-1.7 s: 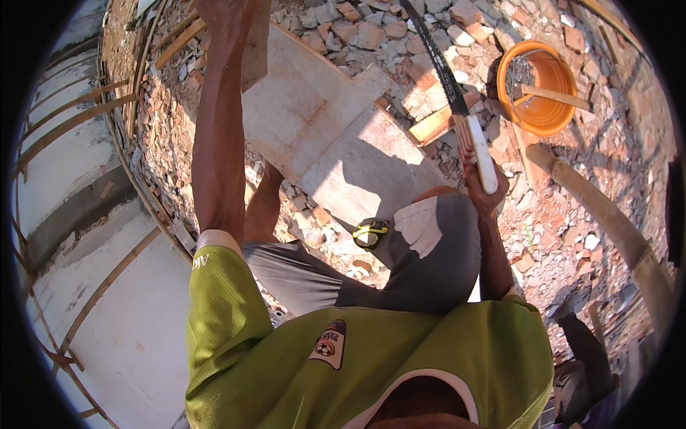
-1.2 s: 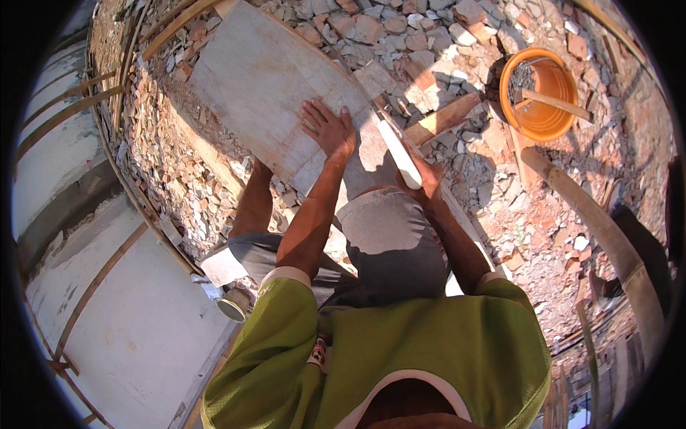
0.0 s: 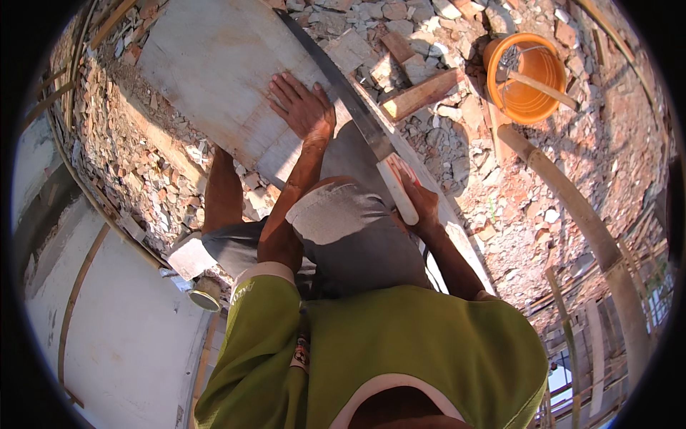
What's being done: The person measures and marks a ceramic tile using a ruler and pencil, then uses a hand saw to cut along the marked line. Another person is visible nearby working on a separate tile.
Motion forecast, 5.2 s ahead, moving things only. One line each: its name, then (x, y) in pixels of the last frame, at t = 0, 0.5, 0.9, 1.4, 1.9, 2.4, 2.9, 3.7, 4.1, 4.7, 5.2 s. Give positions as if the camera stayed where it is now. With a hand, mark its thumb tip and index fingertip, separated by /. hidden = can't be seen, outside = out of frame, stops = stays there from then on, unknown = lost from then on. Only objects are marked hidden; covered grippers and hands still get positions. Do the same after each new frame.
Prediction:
hand saw with white handle: (367, 127) (331, 76) (335, 86) (331, 68) (356, 96) (376, 124) (371, 115) (376, 119) (358, 118) (312, 45) (350, 40)
left hand: (319, 86)/(286, 75) (322, 92)/(291, 73) (326, 96)/(289, 74) (329, 94)/(294, 70) (333, 95)/(299, 69) (339, 104)/(295, 78) (342, 113)/(297, 83) (339, 117)/(291, 83) (338, 118)/(290, 87) (337, 117)/(294, 80) (341, 119)/(294, 80)
right hand: (394, 202)/(402, 168) (359, 146)/(367, 104) (372, 165)/(374, 125) (364, 127)/(364, 91) (382, 160)/(385, 130) (403, 185)/(409, 157) (399, 181)/(403, 152) (410, 183)/(412, 158) (400, 185)/(403, 160) (341, 106)/(344, 69) (376, 106)/(389, 76)

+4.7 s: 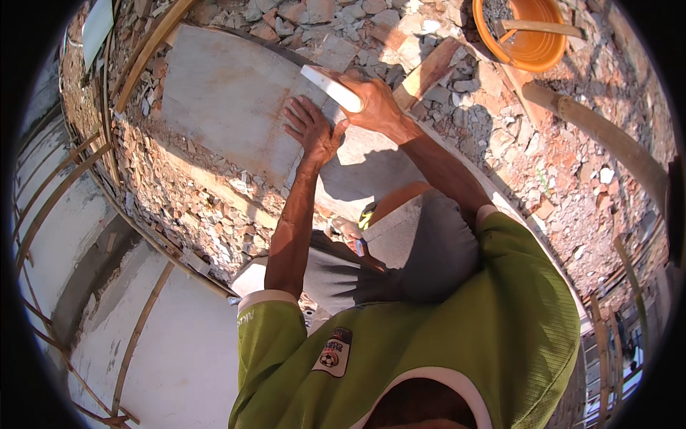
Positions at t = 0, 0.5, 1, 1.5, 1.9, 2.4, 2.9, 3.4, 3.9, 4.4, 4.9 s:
hand saw with white handle: (300, 64) (319, 48) (454, 82) (496, 120) (513, 137) (502, 130) stops
wooden-handled hammer: (540, 27) (540, 27) (540, 27) (540, 27) (540, 27) (532, 24) (561, 42) (482, 120) (407, 133) (433, 85) (472, 40)
left hand: (350, 122)/(301, 100) (354, 123)/(302, 100) (355, 47)/(345, 50) (327, 102)/(321, 102) (345, 92)/(293, 74) (320, 100)/(272, 101) (339, 120)/(276, 107) (341, 118)/(277, 102) stops
right hand: (345, 110)/(335, 76) (367, 97)/(362, 64) (472, 138)/(479, 111) (500, 178)/(508, 160) (534, 213)/(537, 189) (544, 38)/(533, 11) (563, 53)/(559, 63) (478, 118)/(472, 118) (402, 141)/(398, 137) (433, 91)/(429, 83) (460, 56)/(467, 15)

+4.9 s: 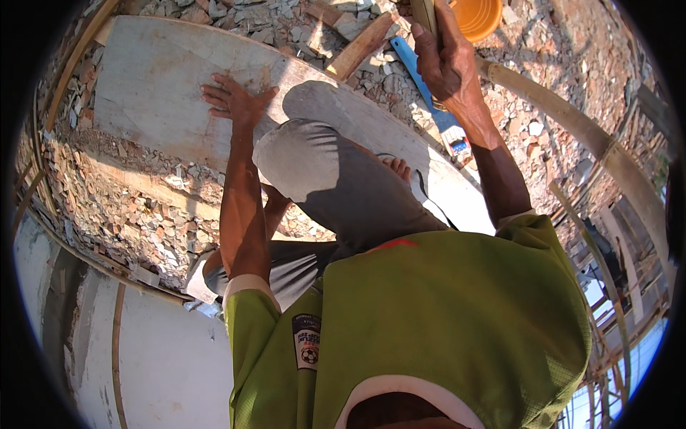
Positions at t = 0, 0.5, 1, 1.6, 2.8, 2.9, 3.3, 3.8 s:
wooden-handled hammer: (426, 21) (382, 101) (449, 64) outside outside (337, 80) (333, 52) (262, 25)
right hand: (413, 35)/outside (386, 108)/(377, 104) (441, 64)/(436, 72) outside (365, 10)/(360, 5) (342, 56)/(338, 48) (343, 65)/(335, 54) (262, 24)/(263, 20)

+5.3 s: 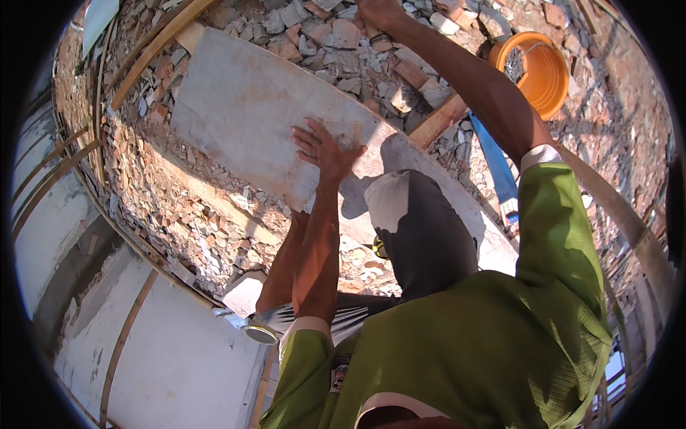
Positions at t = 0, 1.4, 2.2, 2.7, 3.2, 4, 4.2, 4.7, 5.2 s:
wooden-handled hammer: hidden (436, 152) (376, 205) (359, 201) (341, 204) (289, 270) (301, 253) (301, 217) (294, 247)
left hand: (366, 149)/(304, 121) (368, 154)/(319, 116) (283, 158)/(246, 119) (273, 189)/(282, 146) (240, 209)/(263, 187) (333, 180)/(362, 162) (334, 177)/(364, 163) (336, 171)/(363, 161) (333, 178)/(363, 170)
right hand: (355, 13)/(350, 23) (429, 159)/(433, 150) (358, 211)/(360, 212) (328, 203)/(358, 194) (311, 210)/(338, 204) (281, 259)/(283, 261) (286, 244)/(292, 253) (276, 218)/(287, 221) (276, 241)/(279, 243)

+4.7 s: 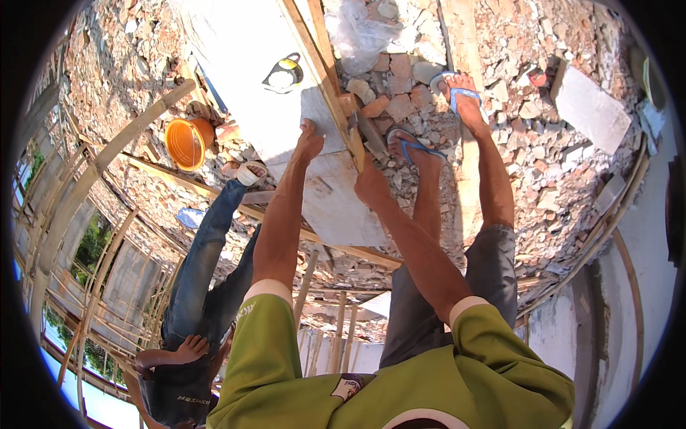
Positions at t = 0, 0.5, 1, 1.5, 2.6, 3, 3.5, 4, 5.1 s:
wooden-handled hammer: (357, 145) (388, 132) (421, 135) (405, 208) (342, 210) stops
left hand: (319, 137)/(307, 119) (320, 140)/(306, 118) (323, 136)/(309, 115) (405, 227)/(389, 211) (483, 315)/(488, 310) (466, 309)/(470, 304) (453, 305)/(455, 298) (366, 273)/(359, 268) (309, 212)/(314, 200)
right hand: (363, 171)/(378, 146) (376, 166)/(401, 145) (411, 160)/(418, 148) (415, 211)/(418, 209) (372, 206)/(369, 195) (461, 223)/(462, 209) (463, 261)/(466, 249) (411, 262)/(405, 250) (348, 252)/(342, 241)

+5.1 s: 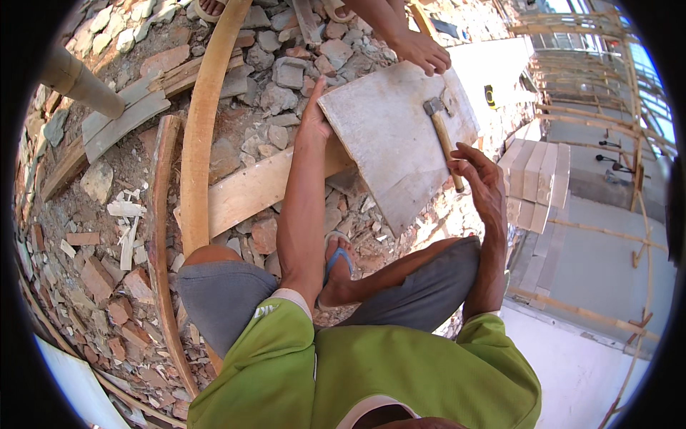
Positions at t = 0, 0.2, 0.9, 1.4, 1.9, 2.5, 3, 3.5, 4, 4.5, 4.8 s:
left hand: (319, 72)/(345, 84) (336, 70)/(353, 88) (372, 75)/(378, 88) (359, 75)/(370, 88) (341, 76)/(361, 81) (299, 47)/(307, 57) (428, 169)/(429, 128) (413, 202)/(424, 166) (447, 201)/(444, 175) (436, 202)/(437, 180) (438, 203)/(447, 183)
right hand: (461, 161)/(457, 145) (467, 171)/(463, 158) (429, 179)/(432, 155) (423, 178)/(426, 154) (514, 157)/(523, 138) (544, 189)/(555, 171) (554, 211)/(563, 191) (560, 251)/(570, 222) (520, 226)/(524, 191) (474, 232)/(476, 194) (473, 235)/(476, 195)

